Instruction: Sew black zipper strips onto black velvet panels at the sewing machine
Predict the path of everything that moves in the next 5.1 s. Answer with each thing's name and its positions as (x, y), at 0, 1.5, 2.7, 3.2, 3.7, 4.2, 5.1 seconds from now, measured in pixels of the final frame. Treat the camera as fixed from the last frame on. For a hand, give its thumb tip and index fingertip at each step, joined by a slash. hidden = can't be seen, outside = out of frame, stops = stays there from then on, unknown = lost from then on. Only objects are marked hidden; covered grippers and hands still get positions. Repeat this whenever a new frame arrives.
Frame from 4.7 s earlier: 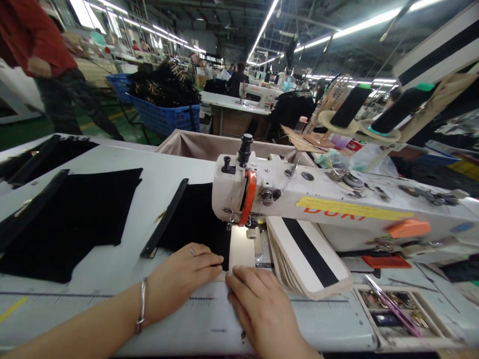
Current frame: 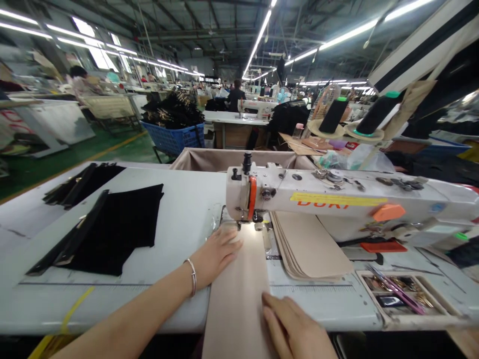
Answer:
beige panel with black-and-white striped face: (238, 294) (248, 299) (258, 304) (258, 314) (256, 295) (256, 293) (253, 252)
black velvet panel with zipper: (109, 231) (189, 295) (208, 302) (207, 305) (202, 289) (201, 285) (208, 235)
left hand: (233, 255)/(243, 244) (221, 235)/(223, 234) (233, 247)/(240, 239) (230, 253)/(239, 243) outside (230, 312)/(250, 288) (226, 286)/(241, 286)
right hand: (268, 316)/(258, 297) (244, 255)/(240, 240) (240, 258)/(239, 238) (241, 265)/(241, 246) outside/(243, 358) (251, 355)/(243, 357) (247, 291)/(240, 279)

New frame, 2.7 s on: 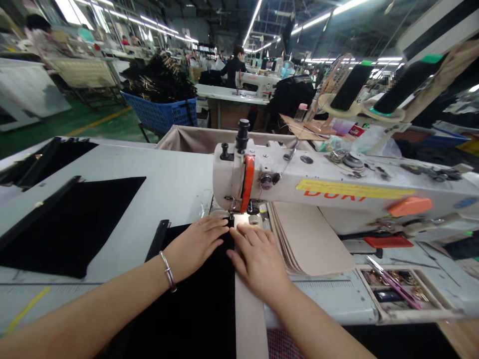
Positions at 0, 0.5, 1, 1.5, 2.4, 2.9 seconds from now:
beige panel with black-and-white striped face: (249, 304) (249, 315) (248, 294) (247, 293) (245, 246) (245, 230)
black velvet panel with zipper: (191, 304) (189, 309) (183, 293) (181, 289) (193, 227) (196, 205)
left hand: (223, 239)/(231, 230) (219, 246)/(231, 234) outside (217, 313)/(241, 287) (213, 285)/(230, 284) (217, 248)/(231, 248)
right hand: (230, 252)/(230, 230) (232, 260)/(232, 239) outside outside (238, 290)/(230, 277) (238, 262)/(232, 247)

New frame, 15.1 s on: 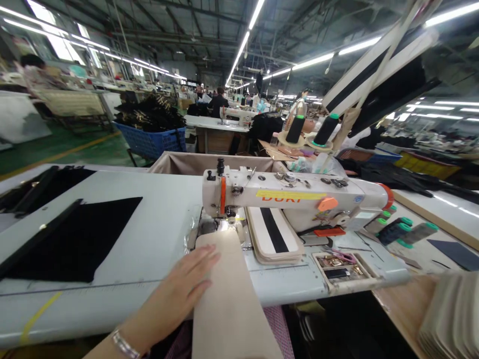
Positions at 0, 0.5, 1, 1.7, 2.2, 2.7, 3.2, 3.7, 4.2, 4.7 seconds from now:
beige backing panel: (228, 304) (216, 294) (216, 285) (215, 286) (215, 277) (216, 286) (233, 286) (233, 288) (232, 289) (231, 268)
black velvet panel with zipper: (71, 239) (71, 239) (71, 239) (71, 239) (82, 255) (132, 265) (186, 278) (190, 276) (188, 275) (185, 273)
left hand: (204, 281)/(217, 258) (215, 257)/(223, 243) (215, 247)/(223, 236) (207, 238)/(216, 231) (135, 213)/(128, 212) unknown

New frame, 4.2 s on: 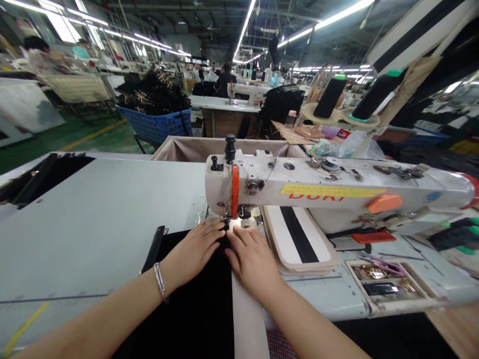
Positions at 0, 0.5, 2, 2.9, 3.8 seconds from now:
beige backing panel: (247, 307) (245, 281) (242, 264) (241, 240) (237, 221)
black velvet panel with zipper: (189, 301) (187, 289) (188, 251) (189, 221) (191, 195)
left hand: (217, 243)/(227, 233) outside (216, 279)/(233, 268) (211, 271)/(227, 269) (219, 230)/(227, 229)
right hand: (229, 251)/(227, 234) (239, 355)/(231, 321) (235, 313)/(226, 294) (232, 283)/(227, 263) (228, 251)/(229, 232)

